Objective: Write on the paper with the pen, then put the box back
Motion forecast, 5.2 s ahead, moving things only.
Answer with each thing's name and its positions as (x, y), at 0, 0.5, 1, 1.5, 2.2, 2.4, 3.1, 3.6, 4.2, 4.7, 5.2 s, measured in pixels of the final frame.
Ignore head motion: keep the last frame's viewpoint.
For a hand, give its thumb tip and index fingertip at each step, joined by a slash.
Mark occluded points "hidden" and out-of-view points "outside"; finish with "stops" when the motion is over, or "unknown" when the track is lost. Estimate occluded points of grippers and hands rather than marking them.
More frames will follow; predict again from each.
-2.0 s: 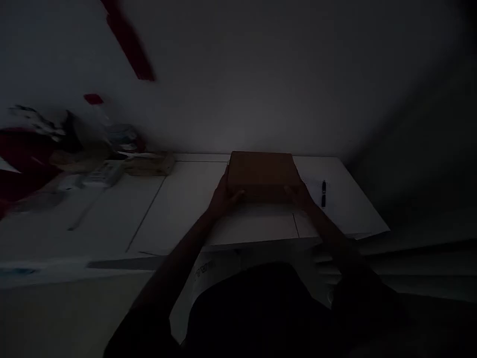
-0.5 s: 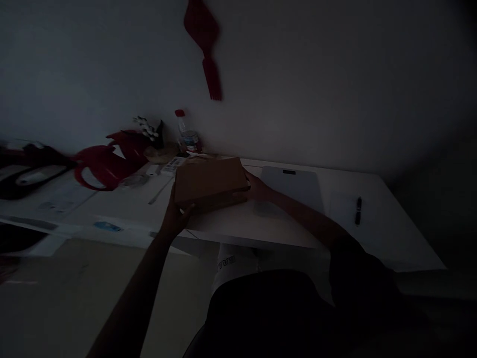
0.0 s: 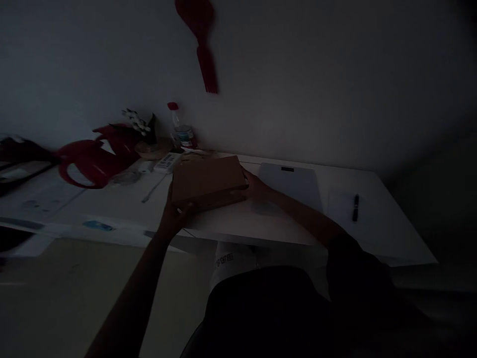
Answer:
brown cardboard box: (209, 183) (212, 183) (295, 182) stops
black pen: (356, 208) (356, 208) (356, 208) (356, 208) (352, 208) (349, 208) (393, 200) (385, 200) (385, 200) (385, 199) (372, 205)
left hand: (194, 202)/(181, 185) (194, 201)/(176, 183) (224, 203)/(220, 183) (317, 241)/(328, 242) (353, 245)/(355, 242) (353, 245)/(355, 242) (353, 248)/(362, 241) (353, 247)/(356, 241) stops
right hand: (231, 195)/(233, 163) (231, 194)/(232, 164) (256, 196)/(251, 188) (307, 208)/(305, 212) (356, 205)/(350, 201) (355, 206)/(350, 203) (373, 190)/(370, 198) (365, 193)/(365, 201) stops

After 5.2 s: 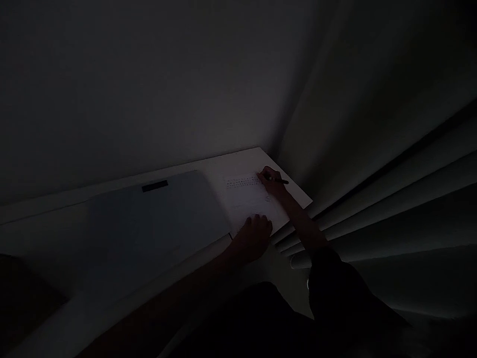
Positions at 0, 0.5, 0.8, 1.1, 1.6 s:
black pen: (266, 184) (260, 194) stops
left hand: (268, 237)/(270, 224) (269, 237)/(270, 224) (269, 236)/(267, 229) (266, 249)/(267, 233) outside

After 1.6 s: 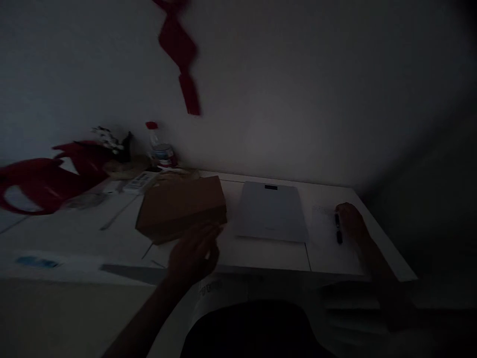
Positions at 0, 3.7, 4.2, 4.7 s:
brown cardboard box: (183, 207) (278, 198) stops
left hand: (212, 240)/(224, 228) (253, 194)/(251, 184) (252, 194)/(251, 185) (246, 188)/(243, 182)
right hand: (338, 208)/(334, 213) (313, 203)/(302, 196) (314, 203)/(302, 197) (320, 200)/(302, 201)

